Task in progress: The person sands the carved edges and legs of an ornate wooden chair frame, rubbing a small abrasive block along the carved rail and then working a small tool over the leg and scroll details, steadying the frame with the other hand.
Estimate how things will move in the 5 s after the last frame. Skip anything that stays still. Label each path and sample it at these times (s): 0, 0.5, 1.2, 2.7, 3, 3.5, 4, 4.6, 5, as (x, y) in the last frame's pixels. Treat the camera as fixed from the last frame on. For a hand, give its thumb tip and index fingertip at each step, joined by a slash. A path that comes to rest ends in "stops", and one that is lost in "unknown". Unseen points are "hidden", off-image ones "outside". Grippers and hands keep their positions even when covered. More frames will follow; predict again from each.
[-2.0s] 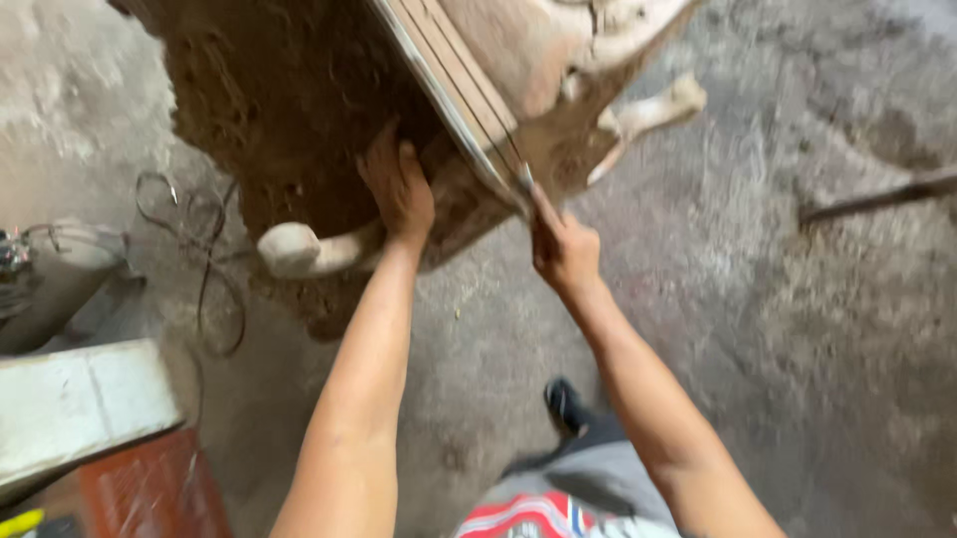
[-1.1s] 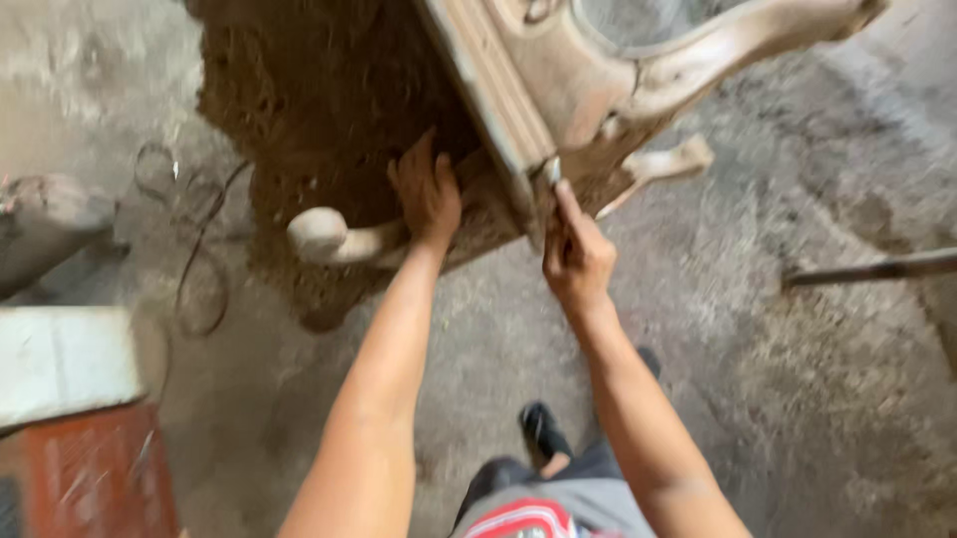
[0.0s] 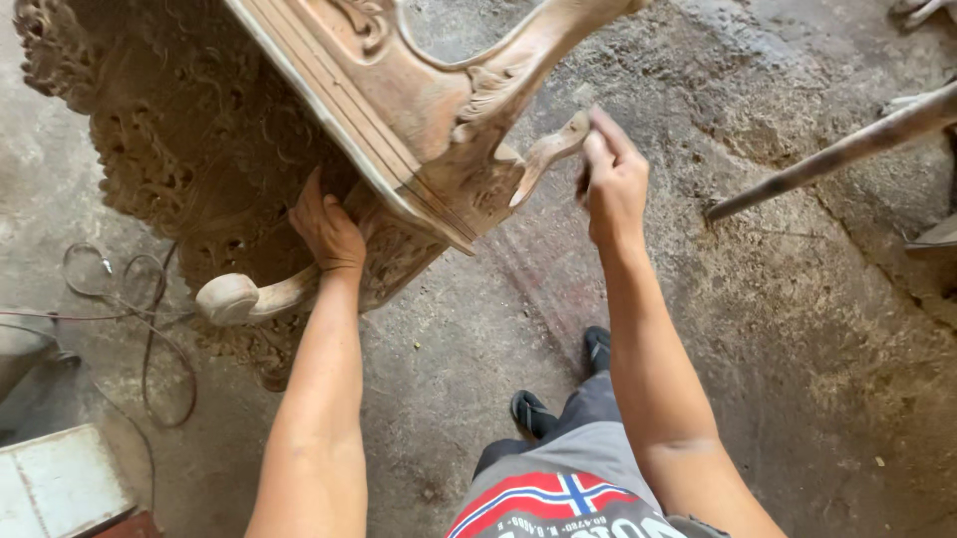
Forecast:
small metal scraping knife: (589, 120) (541, 58) (516, 130) (556, 89) (560, 83) (595, 92) (545, 93) (562, 62) (573, 104)
left hand: (333, 192)/(316, 165) (397, 93)/(310, 79) (442, 109)/(370, 67) (478, 67)/(434, 64) (480, 67)/(435, 67) (475, 66)/(430, 60) (473, 69)/(431, 70) (480, 58)/(434, 62) (488, 50)/(437, 43)
right hand: (588, 147)/(588, 119) (551, 109)/(550, 69) (540, 118)/(533, 96) (554, 101)/(570, 56) (564, 103)/(585, 49) (558, 115)/(567, 70) (561, 109)/(563, 59) (569, 81)/(582, 19) (556, 107)/(559, 63)

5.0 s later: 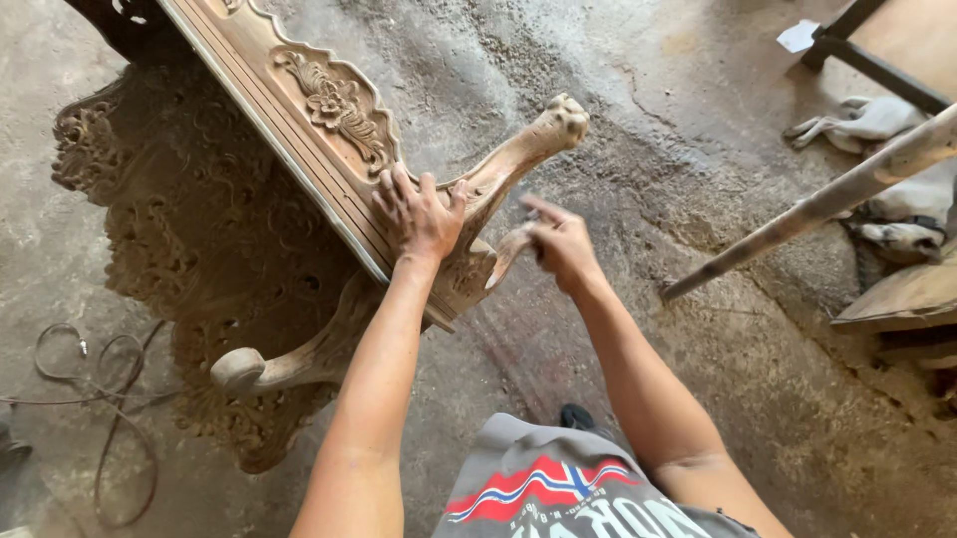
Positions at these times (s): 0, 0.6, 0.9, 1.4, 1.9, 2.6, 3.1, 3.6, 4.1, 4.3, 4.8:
small metal scraping knife: (532, 217) (531, 216) (542, 216) (513, 227) (537, 207) (516, 217) (545, 213) (513, 225) (544, 210) (509, 242) (533, 206)
right hand: (518, 219)/(521, 187) (517, 228)/(518, 191) (521, 231)/(520, 195) (510, 241)/(507, 205) (522, 228)/(529, 192) (514, 232)/(517, 197) (521, 229)/(527, 195) (509, 238)/(511, 202) (522, 234)/(528, 199) (510, 247)/(512, 212) (524, 232)/(532, 194)

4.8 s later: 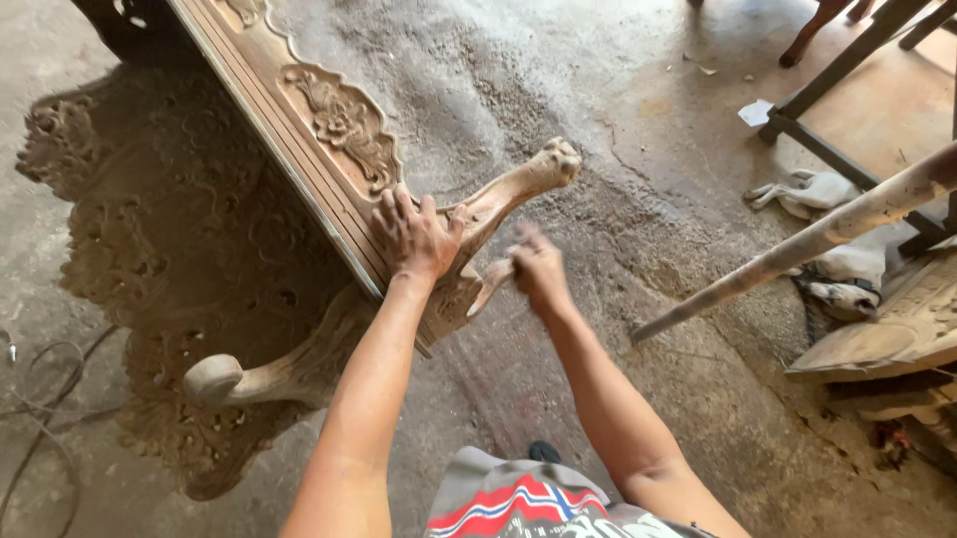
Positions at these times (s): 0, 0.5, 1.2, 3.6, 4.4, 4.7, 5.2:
small metal scraping knife: (522, 239) (516, 261) (525, 253) (546, 276) (510, 263) (510, 262) (492, 255)
right hand: (512, 262)/(521, 228) (505, 265)/(510, 233) (501, 271)/(510, 237) (551, 300)/(558, 267) (503, 253)/(496, 236) (502, 259)/(493, 241) (506, 260)/(501, 235)

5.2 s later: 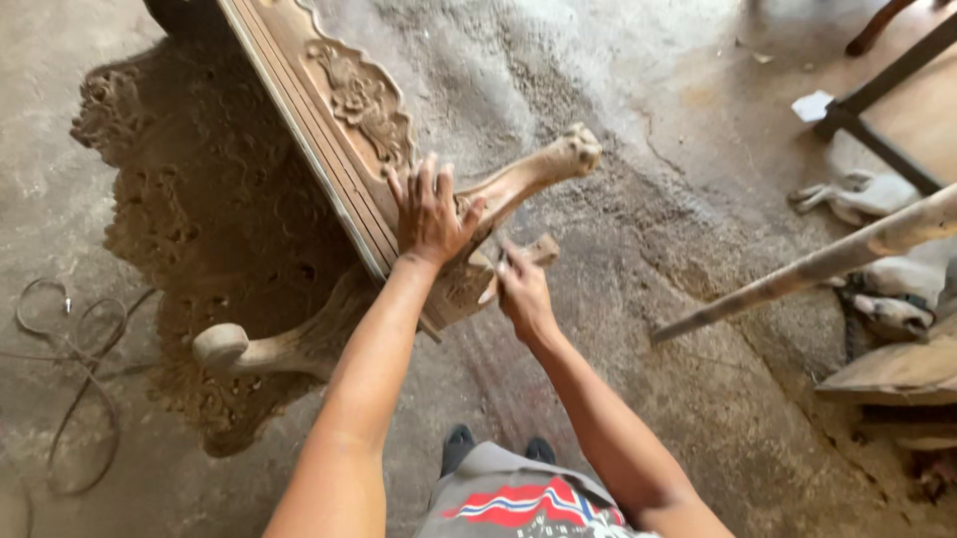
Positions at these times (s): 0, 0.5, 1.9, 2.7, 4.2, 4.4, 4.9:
small metal scraping knife: (504, 250) (549, 229) (506, 255) (525, 240) (526, 236) (555, 239) (515, 252)
right hand: (517, 256)/(514, 230) (530, 248)/(533, 221) (514, 253)/(514, 227) (527, 259)/(530, 227) (538, 247)/(535, 226) (533, 252)/(528, 233) (524, 253)/(526, 224)

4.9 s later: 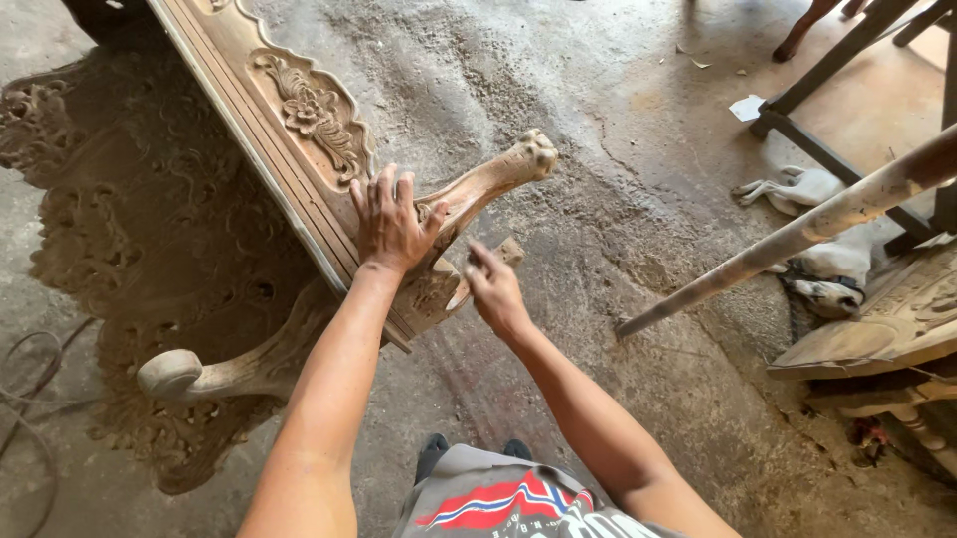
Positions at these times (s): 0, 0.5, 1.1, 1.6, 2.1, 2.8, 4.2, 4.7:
small metal scraping knife: (476, 257) (497, 220) (497, 228) (493, 283) (539, 283) (545, 335) (509, 238) (521, 204)
left hand: (445, 200)/(407, 173) (446, 200)/(408, 172) (446, 202)/(406, 174) (431, 208)/(410, 189) (442, 452)/(449, 437) (441, 324)/(458, 309) (465, 222)/(427, 205) (471, 215)/(430, 196)
right hand: (484, 258)/(484, 228) (495, 251)/(494, 224) (490, 254)/(493, 222) (489, 296)/(486, 264) (539, 304)/(539, 270) (538, 352)/(544, 322) (504, 230)/(508, 206) (520, 223)/(528, 194)

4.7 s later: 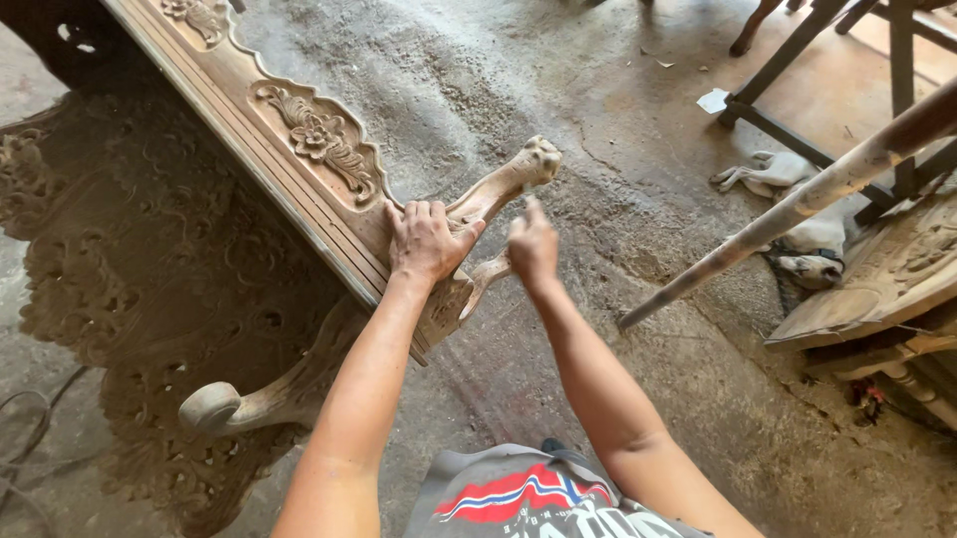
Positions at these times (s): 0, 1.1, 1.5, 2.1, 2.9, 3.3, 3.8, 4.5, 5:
small metal scraping knife: (528, 209) (535, 220) (524, 218) (530, 204) (542, 214) (521, 221) (542, 206) (542, 208) (504, 228)
right hand: (529, 226)/(532, 199) (513, 236)/(516, 212) (519, 233)/(525, 207) (524, 223)/(528, 194) (520, 233)/(521, 207) (522, 239)/(526, 206) (522, 224)/(521, 198) (525, 234)/(525, 207) (519, 238)/(521, 207)

